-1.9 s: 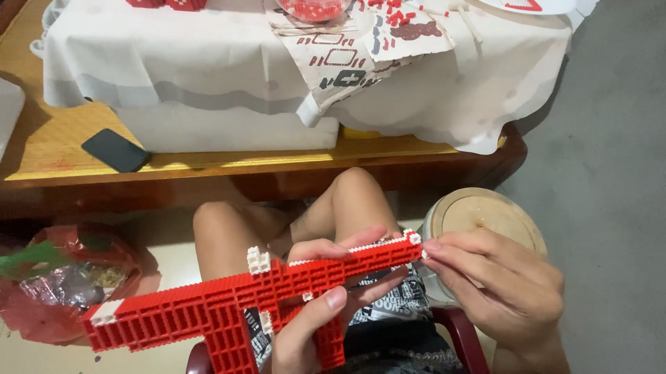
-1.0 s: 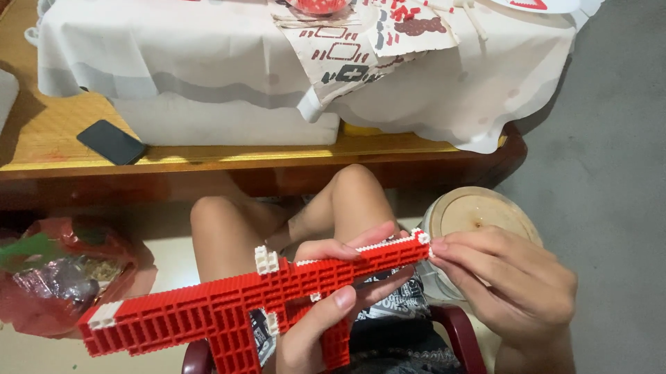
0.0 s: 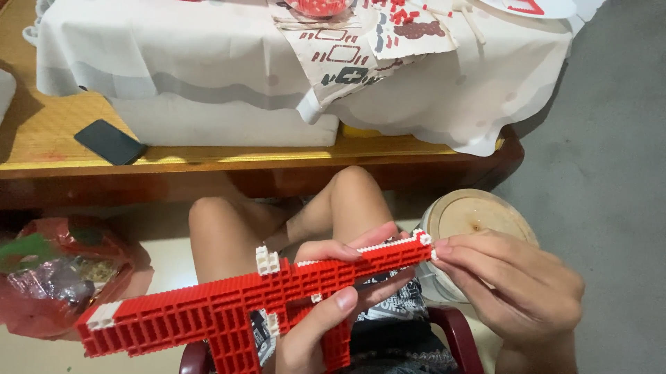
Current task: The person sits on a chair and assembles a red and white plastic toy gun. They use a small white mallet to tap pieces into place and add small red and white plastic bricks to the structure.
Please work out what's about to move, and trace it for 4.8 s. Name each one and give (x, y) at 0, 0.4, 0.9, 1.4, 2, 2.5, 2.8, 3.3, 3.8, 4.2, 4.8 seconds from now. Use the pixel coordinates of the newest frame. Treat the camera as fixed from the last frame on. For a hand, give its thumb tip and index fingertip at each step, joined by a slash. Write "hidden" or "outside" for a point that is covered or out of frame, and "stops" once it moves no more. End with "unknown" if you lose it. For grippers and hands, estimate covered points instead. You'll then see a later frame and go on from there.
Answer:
red and white brick toy gun: (271, 294) (272, 295) (271, 296) (279, 299) (372, 327) (260, 304) (276, 244) (265, 270) (322, 273) (379, 259) (454, 253)
left hand: (352, 295)/(359, 263) (353, 295)/(360, 261) (353, 294)/(362, 263) (361, 293)/(369, 262) (361, 360)/(380, 342) (322, 319)/(325, 287) (294, 251)/(297, 226) (266, 287)/(276, 264) (335, 255)/(336, 211) (371, 234)/(368, 211) (380, 277)/(370, 244)
right hand: (439, 255)/(444, 253) (436, 253)/(442, 252) (440, 255)/(440, 252) (437, 256)/(440, 248) (455, 304)/(429, 283) (426, 314)/(407, 271) (414, 281)/(395, 271) (426, 277)/(409, 288) (370, 314)/(352, 271) (370, 284)/(372, 281) (469, 259)/(449, 247)

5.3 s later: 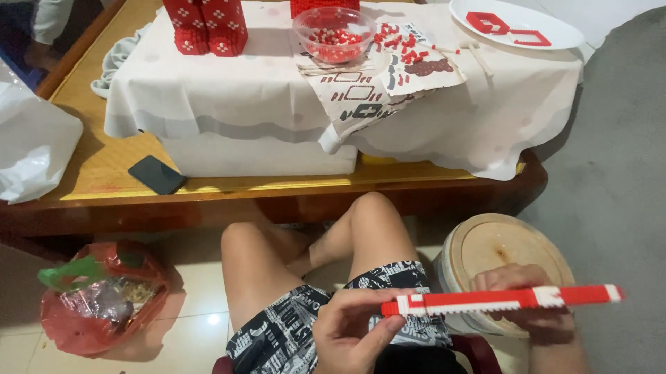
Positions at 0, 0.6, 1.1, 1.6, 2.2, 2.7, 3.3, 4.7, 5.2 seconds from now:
red and white brick toy gun: (510, 299) (408, 250) (347, 235) (382, 252) (397, 245) (365, 272) (327, 260) hidden hidden
left hand: (400, 318)/(392, 297) (424, 327)/(402, 243) (326, 251)/(329, 221) (352, 252)/(380, 247) (361, 277)/(409, 241) (351, 252)/(387, 225) (316, 258)/(337, 236) unknown
right hand: (530, 314)/(491, 293) (411, 298)/(404, 250) (360, 340)/(339, 294) (426, 260)/(414, 226) (427, 255)/(422, 237) (362, 275)/(363, 251) (436, 236)/(423, 215) (425, 24)/(417, 21) outside

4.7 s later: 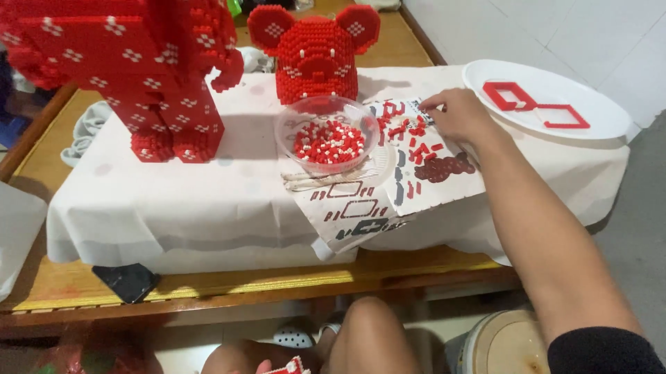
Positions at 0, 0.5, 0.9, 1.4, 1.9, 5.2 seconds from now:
red and white brick toy gun: hidden hidden (231, 347) outside outside (236, 368)
right hand: (432, 111)/(422, 106) (390, 90)/(379, 90) (357, 134)/(357, 134) (358, 142)/(357, 148) (364, 141)/(366, 133) (422, 144)/(423, 136)

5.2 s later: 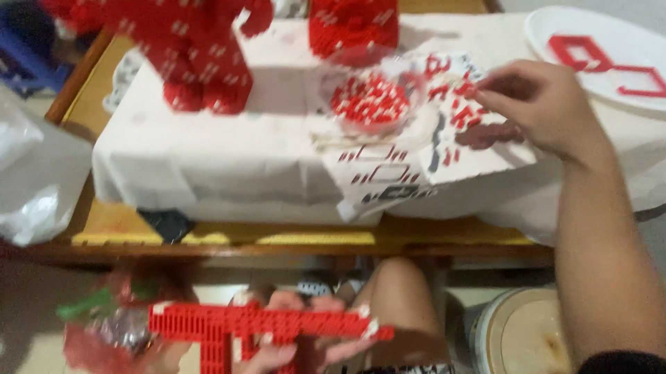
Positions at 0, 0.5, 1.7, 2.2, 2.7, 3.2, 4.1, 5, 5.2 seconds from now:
red and white brick toy gun: (262, 325) outside outside outside outside outside outside outside outside
small red plastic brick: (471, 92) outside outside outside outside outside outside hidden hidden
left hand: (296, 355)/(304, 323) outside outside outside outside outside outside outside outside
right hand: (474, 106)/(476, 96) outside outside outside outside outside outside outside outside

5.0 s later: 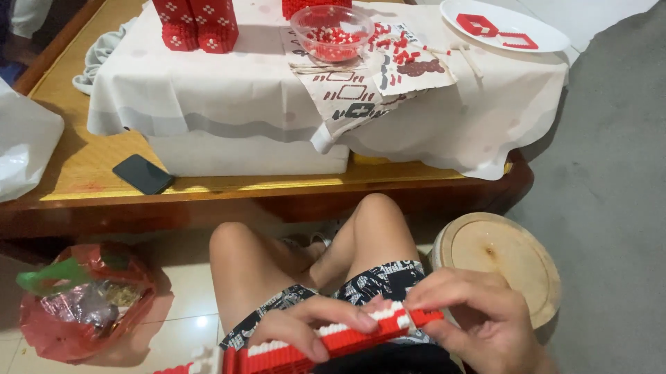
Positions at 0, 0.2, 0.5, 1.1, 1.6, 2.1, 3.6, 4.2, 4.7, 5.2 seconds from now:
red and white brick toy gun: (281, 355) (307, 362) (305, 364) (244, 283) (272, 277) (263, 284) (366, 192) (418, 189) (437, 236) (385, 259)
left hand: outside/(316, 352) outside outside (284, 305)/(293, 271) (261, 274)/(272, 253) (249, 283)/(258, 263) (342, 193)/(338, 148) (366, 195)/(358, 177) (372, 239)/(375, 227) (342, 210)/(354, 187)
right hand: (424, 325)/(414, 309) (424, 343)/(414, 323) (427, 345)/(406, 320) (393, 318)/(378, 281) (382, 306)/(368, 296) (389, 284)/(371, 270) (371, 230)/(364, 218) (447, 208)/(433, 212) (450, 262)/(440, 237) (400, 293)/(399, 257)

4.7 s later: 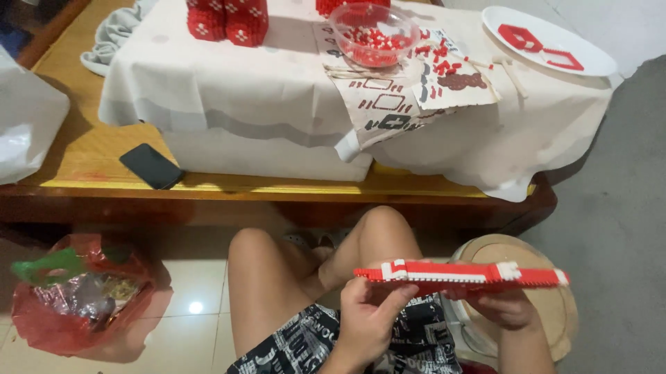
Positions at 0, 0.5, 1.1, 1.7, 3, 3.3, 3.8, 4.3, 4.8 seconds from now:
red and white brick toy gun: (473, 277) (422, 305) (380, 324) (408, 326) (405, 259) (394, 260) (329, 258) (300, 198) (311, 182)
left hand: (412, 284)/(414, 269) (382, 250)/(393, 221) (372, 254)/(398, 228) (420, 289)/(443, 274) (394, 331)/(406, 267) (398, 312)/(399, 226) (354, 260)/(359, 233) (306, 198)/(312, 182) (321, 177)/(335, 167)
right hand: (477, 299)/(468, 270) (432, 340)/(435, 301) outside/(417, 341) (425, 332)/(411, 298) (449, 290)/(438, 260) (424, 291)/(414, 260) (382, 285)/(365, 257) (472, 80)/(465, 73) (448, 72)/(449, 72)

